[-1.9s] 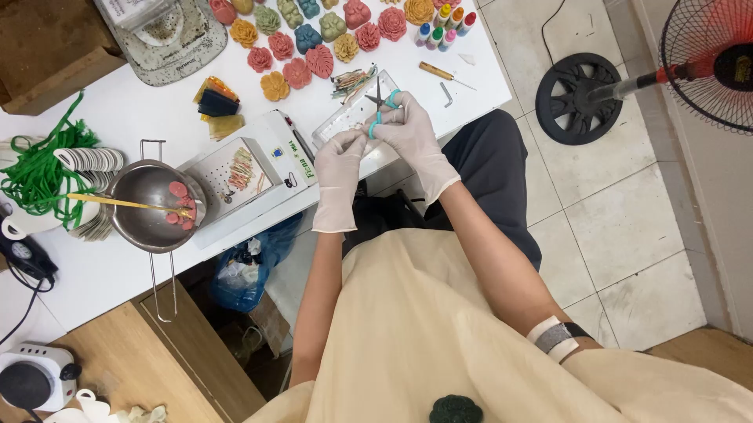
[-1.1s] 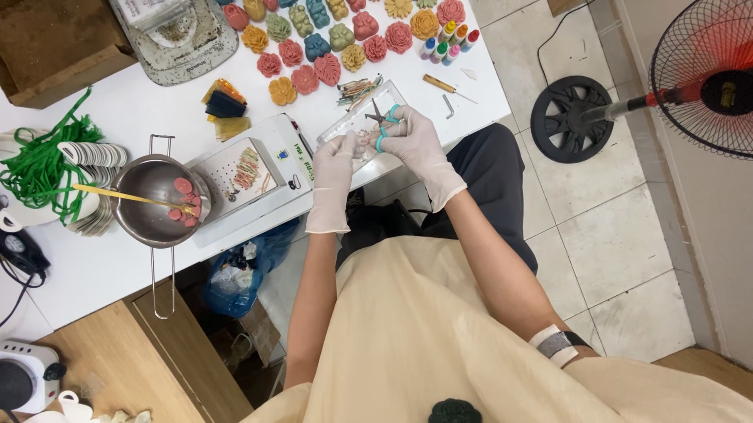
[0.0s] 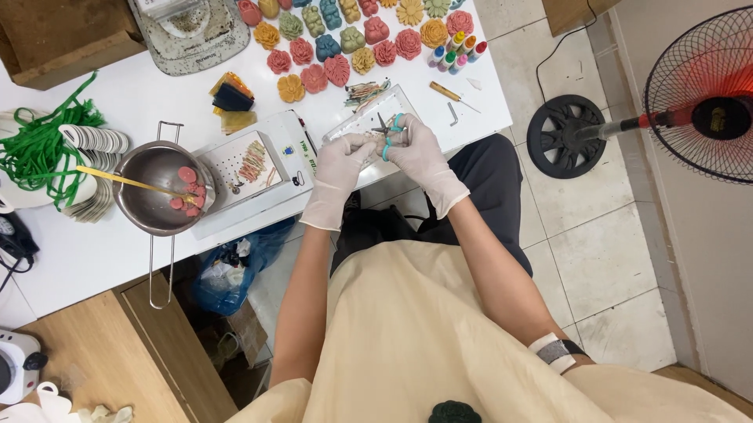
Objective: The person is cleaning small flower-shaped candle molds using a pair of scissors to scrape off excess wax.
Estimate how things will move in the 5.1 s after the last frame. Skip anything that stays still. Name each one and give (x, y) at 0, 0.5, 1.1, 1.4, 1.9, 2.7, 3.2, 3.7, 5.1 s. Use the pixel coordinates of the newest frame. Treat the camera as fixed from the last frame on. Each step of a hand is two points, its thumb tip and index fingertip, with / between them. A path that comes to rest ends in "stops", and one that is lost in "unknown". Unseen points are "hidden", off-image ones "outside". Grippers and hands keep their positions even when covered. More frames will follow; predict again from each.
small scissors with teal handles: (387, 132) (402, 124) (392, 132) (389, 133) (400, 135) (403, 132) (404, 136) (407, 136) (411, 130)
left hand: (371, 147)/(372, 144) (353, 131)/(366, 139) (371, 141)/(373, 135) (366, 141)/(366, 134) (360, 130)/(366, 127) (379, 143)/(380, 139) (373, 139)/(375, 134) (377, 141)/(383, 136) (368, 131)/(374, 130)
right hand: (384, 152)/(387, 130) (394, 143)/(399, 124) (381, 146)/(395, 132) (378, 148)/(388, 132) (387, 151)/(398, 135) (389, 149)/(400, 138) (387, 146)/(392, 143) (389, 144)/(394, 141) (393, 142)/(406, 132)

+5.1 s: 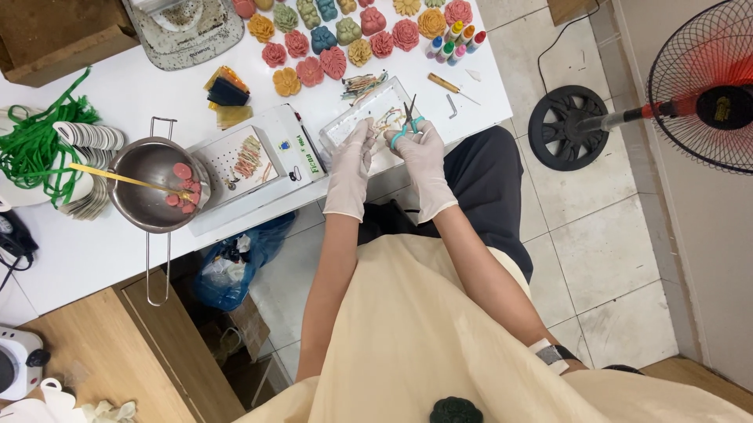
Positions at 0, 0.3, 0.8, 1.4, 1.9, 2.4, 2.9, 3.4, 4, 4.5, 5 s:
small scissors with teal handles: (408, 122) (400, 123) (358, 113) (244, 153) (372, 100) (468, 136) (471, 120) (405, 103) (358, 93) (228, 132) (235, 130)
left hand: (364, 124)/(370, 123) (365, 124)/(373, 122) (353, 132)/(359, 133) (348, 138)/(350, 132) (341, 124)/(345, 126) (391, 124)/(385, 118) (388, 117)/(384, 117) (387, 128)/(383, 120) (371, 132)/(370, 126) (381, 141)/(361, 120) (384, 143)/(362, 123)
right hand: (390, 134)/(402, 124) (387, 138)/(398, 123) (351, 136)/(357, 110) (239, 173)/(251, 148) (358, 114)/(365, 108) (459, 145)/(460, 146) (461, 135)/(461, 129) (398, 123)/(410, 101) (354, 110)/(360, 91) (244, 144)/(235, 123) (253, 139)/(241, 118)

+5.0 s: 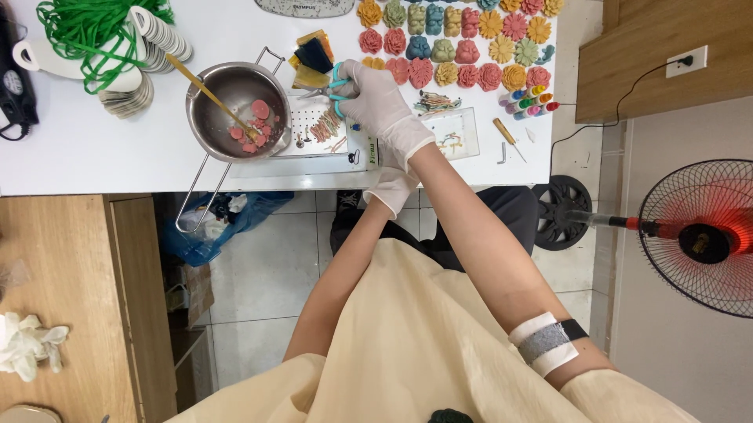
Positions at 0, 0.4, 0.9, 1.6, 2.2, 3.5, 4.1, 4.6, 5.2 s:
small scissors with teal handles: (328, 89) (499, 87) (543, 163) (477, 135) (477, 131) (503, 119) (433, 74) (327, 78) (469, 70)
short waxy wick piece: hidden hidden hidden (450, 142) (454, 142) (470, 130) (416, 110) hidden hidden
left hand: (424, 161)/(411, 135) (430, 136)/(430, 131) (449, 151)/(442, 138) (440, 145)/(437, 144) (449, 144)/(445, 146) (455, 132)/(459, 129) (434, 133)/(443, 132) (418, 128)/(424, 127) (426, 124)/(425, 120)
right hand: (340, 105)/(339, 81) (492, 95)/(496, 99) (532, 173)/(528, 168) (465, 149)/(483, 138) (465, 146)/(479, 137) (485, 127)/(496, 120) (436, 91)/(442, 69) (344, 99)/(336, 68) (470, 80)/(476, 81)

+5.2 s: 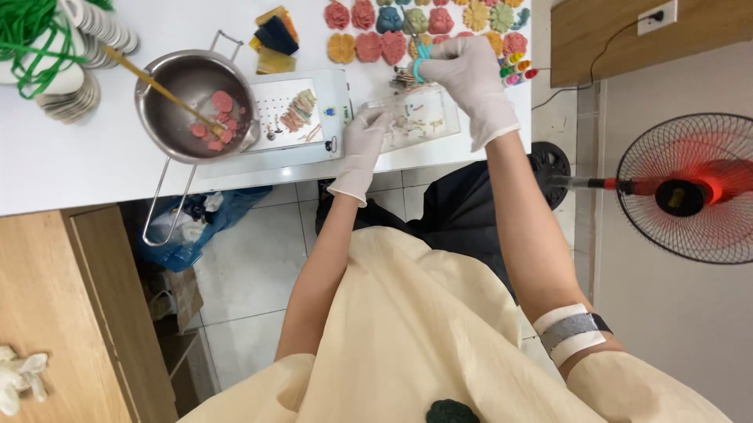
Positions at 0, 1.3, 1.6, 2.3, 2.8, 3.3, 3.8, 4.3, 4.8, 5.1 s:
small scissors with teal handles: (420, 58) (481, 121) (459, 115) (454, 108) (299, 100) (280, 107) (485, 116) (498, 171) (473, 130) (456, 115)
left hand: (386, 116)/(386, 111) (431, 129)/(431, 126) (428, 134)/(430, 128) (419, 128)/(411, 128) (394, 154)/(386, 131) (397, 154)/(391, 134) (398, 141)/(393, 136) (394, 122)/(394, 120) (424, 138)/(418, 129) (431, 137)/(429, 126)
right hand: (422, 69)/(429, 69) (465, 135)/(483, 120) (450, 132)/(463, 114) (446, 124)/(457, 107) (308, 117)/(306, 98) (292, 121)/(291, 102) (471, 124)/(470, 114) (490, 181)/(485, 174) (456, 143)/(471, 129) (445, 131)/(460, 115)

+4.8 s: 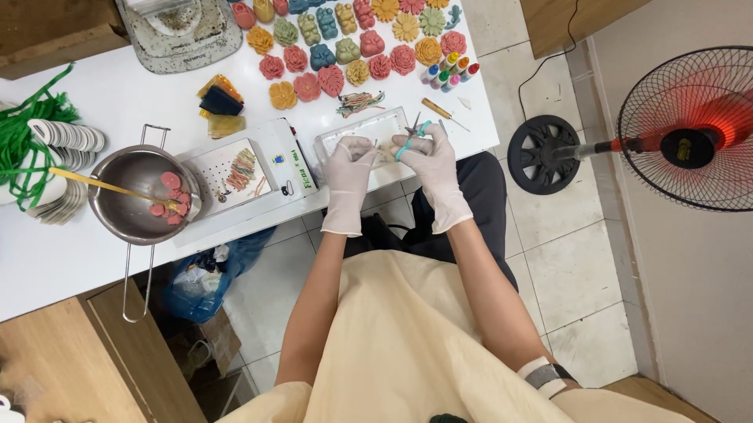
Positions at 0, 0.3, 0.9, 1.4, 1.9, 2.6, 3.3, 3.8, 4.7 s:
small scissors with teal handles: (412, 134) (393, 124) (403, 111) (396, 113) (405, 112) (404, 109) (399, 108) (378, 93) (239, 141)
short waxy wick piece: (375, 145) (377, 144) (379, 137) (382, 130) (385, 132) (381, 128) hidden hidden hidden
left hand: (375, 151)/(368, 144) (380, 149)/(375, 139) (367, 145)/(362, 134) (379, 135)/(384, 137) (383, 135)/(385, 140) (376, 132)/(379, 135) (376, 137)/(372, 136) (358, 134)/(355, 127) (364, 148)/(351, 138)
right hand: (398, 151)/(411, 133) (387, 142)/(398, 122) (389, 127)/(399, 116) (388, 127)/(395, 112) (390, 128)/(396, 115) (391, 120)/(394, 112) (382, 126)/(394, 113) (368, 113)/(380, 103) (255, 149)/(243, 128)

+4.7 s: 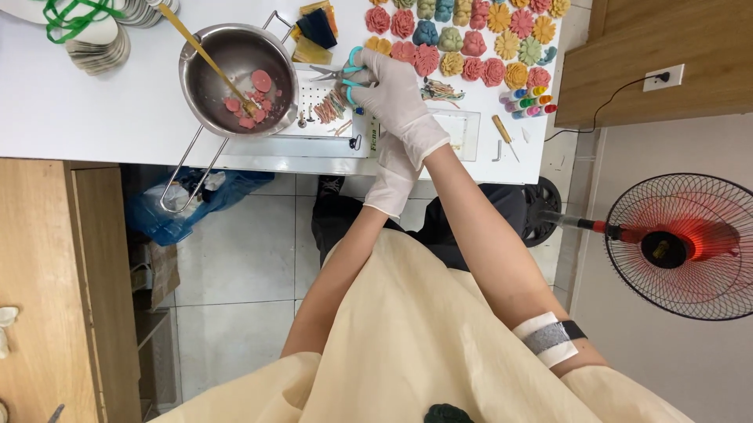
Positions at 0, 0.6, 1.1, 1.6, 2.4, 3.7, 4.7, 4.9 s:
small scissors with teal handles: (341, 75) (521, 89) (536, 188) (527, 172) (496, 131) (494, 130) (327, 74) (327, 73)
short waxy wick piece: hidden hidden hidden (446, 141) (468, 140) (468, 135) hidden hidden
left hand: (428, 141)/(420, 126) (421, 127)/(423, 120) (434, 148)/(437, 145) (441, 144)/(440, 141) (458, 153)/(459, 135) (464, 135)/(460, 137) (424, 125)/(420, 104) (421, 132)/(418, 116)
right hand: (352, 91)/(351, 65) (501, 101)/(509, 95) (530, 191)/(527, 183) (515, 177)/(510, 172) (483, 142)/(493, 134) (477, 144)/(487, 131) (338, 86)/(339, 63) (340, 87)/(338, 61)

